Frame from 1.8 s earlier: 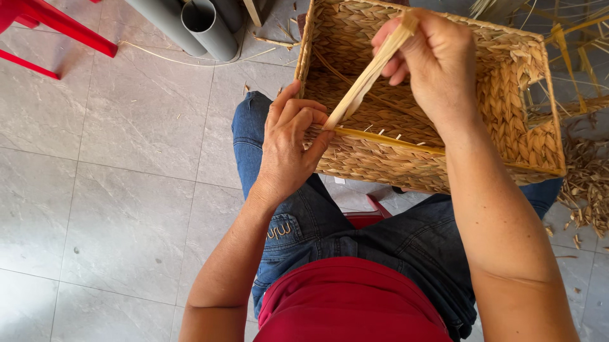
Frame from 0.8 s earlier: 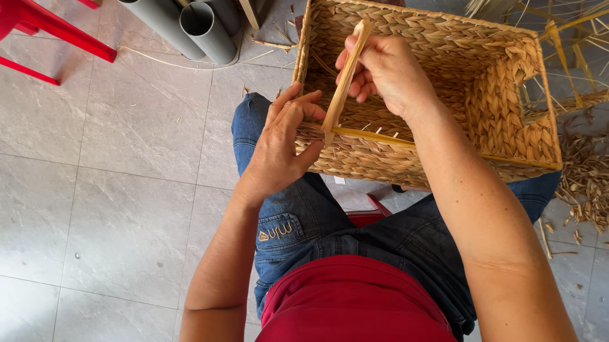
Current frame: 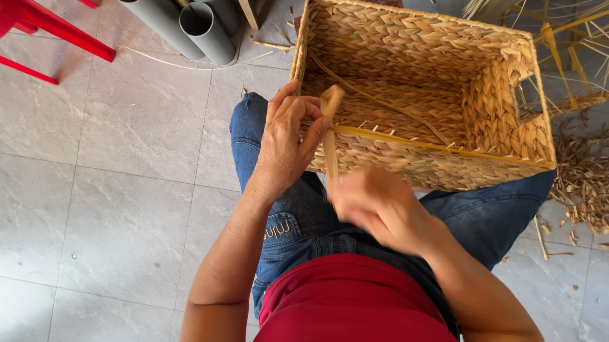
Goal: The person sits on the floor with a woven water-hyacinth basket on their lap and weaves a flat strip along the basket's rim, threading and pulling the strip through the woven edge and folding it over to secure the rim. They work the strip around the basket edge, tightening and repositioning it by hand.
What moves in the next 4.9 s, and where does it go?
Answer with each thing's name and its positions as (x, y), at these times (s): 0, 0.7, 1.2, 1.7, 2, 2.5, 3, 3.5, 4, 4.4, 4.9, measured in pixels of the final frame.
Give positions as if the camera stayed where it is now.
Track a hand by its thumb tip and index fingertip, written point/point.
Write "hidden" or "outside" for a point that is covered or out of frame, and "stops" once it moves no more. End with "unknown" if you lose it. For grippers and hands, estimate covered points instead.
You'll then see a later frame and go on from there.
flat tan water-hyacinth strip: (330, 147) (443, 202) (459, 158) (374, 29) (404, 37) (371, 63) (353, 70) (346, 151) (381, 211) (412, 226) (384, 236)
left hand: (326, 121)/(318, 118) (324, 131)/(330, 124) (333, 134)/(336, 122) (333, 117)/(338, 117) (335, 135)/(335, 124) (335, 135)/(329, 126) (331, 130)/(325, 123) (329, 123)/(324, 122) (329, 116)/(322, 119) (327, 131)/(332, 123) (327, 136)/(339, 125)
right hand: (346, 216)/(347, 212) (392, 182)/(379, 180) (402, 149)/(390, 142) outside (411, 19)/(396, 29) (371, 52)/(359, 62) (383, 87)/(390, 66) (368, 194)/(374, 191) (355, 168)/(345, 156) (373, 200)/(368, 188) (344, 185)/(333, 171)

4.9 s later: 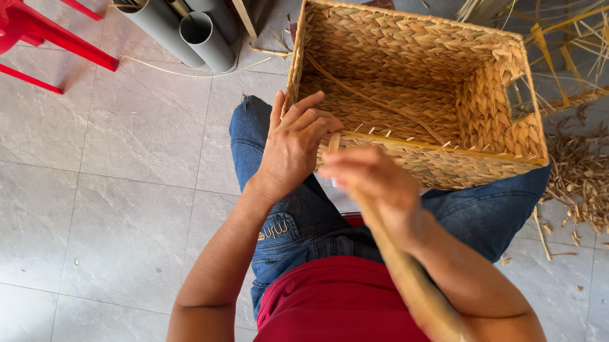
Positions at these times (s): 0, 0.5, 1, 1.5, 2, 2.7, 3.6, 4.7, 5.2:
flat tan water-hyacinth strip: (381, 233) (375, 39) (375, 57) (366, 57) (365, 81) (348, 207) (395, 216) (381, 61) (373, 71)
left hand: (324, 136)/(336, 125) (335, 133)/(328, 122) (334, 134)/(327, 127) (335, 135)/(324, 122) (333, 130)/(328, 120) (338, 124)/(326, 125) (329, 137)/(350, 129) (347, 126)/(340, 128) (348, 138)/(337, 127)
right hand: (340, 183)/(328, 169) (386, 24)/(393, 2) (381, 41)/(368, 49) (373, 40)/(355, 56) (369, 92)/(379, 77) (382, 243)/(371, 222) (376, 214)/(377, 206) (393, 51)/(381, 52) (381, 60)/(370, 66)

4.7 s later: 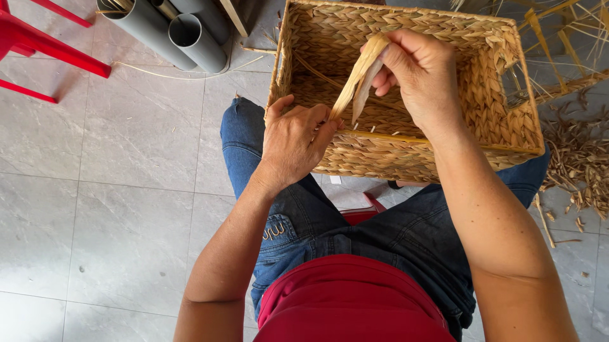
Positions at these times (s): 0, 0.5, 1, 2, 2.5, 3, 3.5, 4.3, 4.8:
rectangular woven water-hyacinth basket: (402, 89) (401, 90) (404, 89) (394, 93) (394, 93) (394, 95) (393, 96) (377, 106) (381, 105)
flat tan water-hyacinth strip: (369, 55) (362, 66) (349, 92) (353, 202) (389, 219) (359, 62) (360, 77) (361, 86) (359, 101)
left hand: (338, 124)/(331, 125) (341, 135)/(329, 125) (332, 132)/(326, 124) (330, 124)/(324, 123) (335, 139)/(340, 132) (342, 133)/(335, 127) (340, 138)/(335, 127) (346, 128)/(339, 111) (353, 126)/(347, 118)
right hand: (380, 45)/(369, 46) (369, 54)/(358, 61) (364, 95)/(363, 89) (347, 172)/(337, 166) (362, 193)/(360, 187) (368, 52)/(358, 15) (365, 63)/(356, 65) (362, 66)/(354, 73) (385, 90)/(390, 64)

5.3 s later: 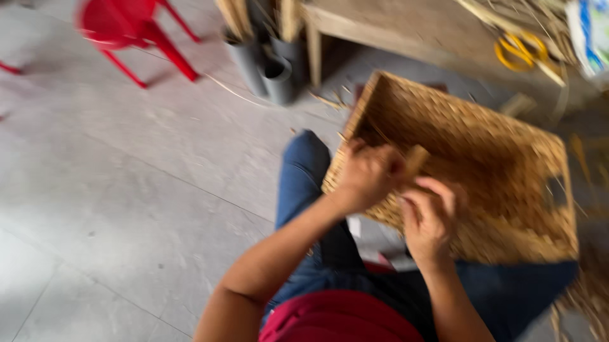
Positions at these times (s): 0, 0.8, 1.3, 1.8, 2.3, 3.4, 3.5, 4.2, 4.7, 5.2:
flat tan water-hyacinth strip: (412, 164) (439, 240) (411, 260) (446, 138) (437, 159) (429, 169) (430, 169) (410, 238) (451, 261) (457, 145)
left hand: (403, 176)/(398, 169) (399, 190)/(401, 184) (397, 198)/(406, 187) (413, 184)/(407, 184) (406, 195)/(405, 183) (405, 184)/(401, 183) (406, 184)/(399, 183) (412, 183)/(399, 183) (409, 198)/(421, 190) (410, 195)/(411, 186)
right hand: (401, 198)/(408, 196) (421, 234)/(413, 232) (398, 237)/(396, 229) (452, 140)/(448, 117) (452, 150)/(444, 147) (430, 204)/(440, 189) (407, 212)/(419, 199) (420, 228)/(409, 213) (431, 248)/(432, 239) (460, 142)/(500, 111)

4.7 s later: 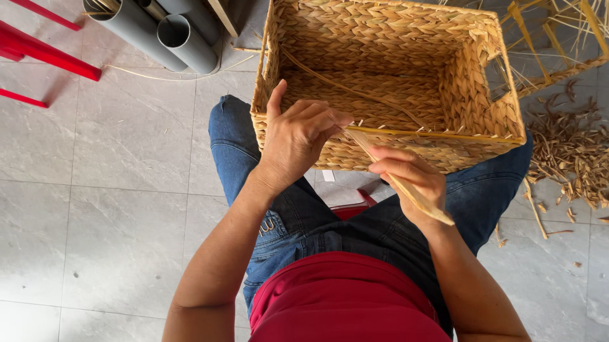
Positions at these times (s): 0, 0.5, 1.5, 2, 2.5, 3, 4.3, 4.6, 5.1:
flat tan water-hyacinth strip: (398, 179) (366, 56) (364, 94) (356, 109) (356, 106) (371, 160) (362, 67) (368, 95) (365, 101)
left hand: (341, 130)/(349, 118) (343, 127)/(341, 117) (355, 132)/(349, 119) (347, 134)/(345, 116) (345, 116)/(340, 116) (346, 114)/(337, 123) (354, 127)/(349, 121) (353, 131)/(350, 122) (353, 134)/(345, 121)
right hand: (377, 172)/(375, 164) (369, 50)/outside (373, 77)/(362, 77) (365, 97)/(356, 94) (357, 138)/(363, 130) (409, 170)/(403, 155) (364, 62)/(358, 30) (385, 79)/(380, 66) (377, 86)/(365, 80)

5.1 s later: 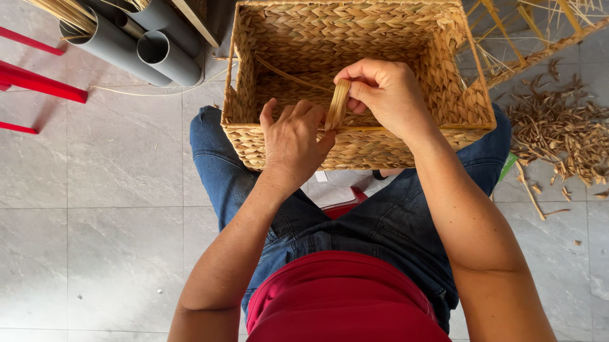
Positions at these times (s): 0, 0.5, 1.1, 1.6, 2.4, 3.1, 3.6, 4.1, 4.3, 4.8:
rectangular woven water-hyacinth basket: (354, 81) (356, 81) (356, 81) (355, 80) (361, 80) (355, 83) (368, 78) (359, 79) stops
flat tan water-hyacinth strip: (339, 100) (338, 108) (336, 116) (352, 160) (357, 61) (371, 78) (372, 88) (361, 108) stops
left hand: (331, 133)/(321, 121) (332, 130)/(327, 116) (333, 117)/(322, 118) (340, 117)/(326, 116) (356, 114)/(355, 107) (370, 105)/(359, 87) (365, 110)/(348, 106) (358, 130)/(345, 111) (357, 132)/(345, 114) (348, 112)/(341, 118)
right hand: (348, 84)/(337, 79) (345, 102)/(336, 96) (340, 144)/(347, 141) (357, 157)/(344, 148) (358, 67)/(379, 11) (383, 69)/(373, 64) (379, 77)/(372, 72) (364, 99)/(359, 96) (363, 103)/(361, 99) (370, 116)/(370, 102)

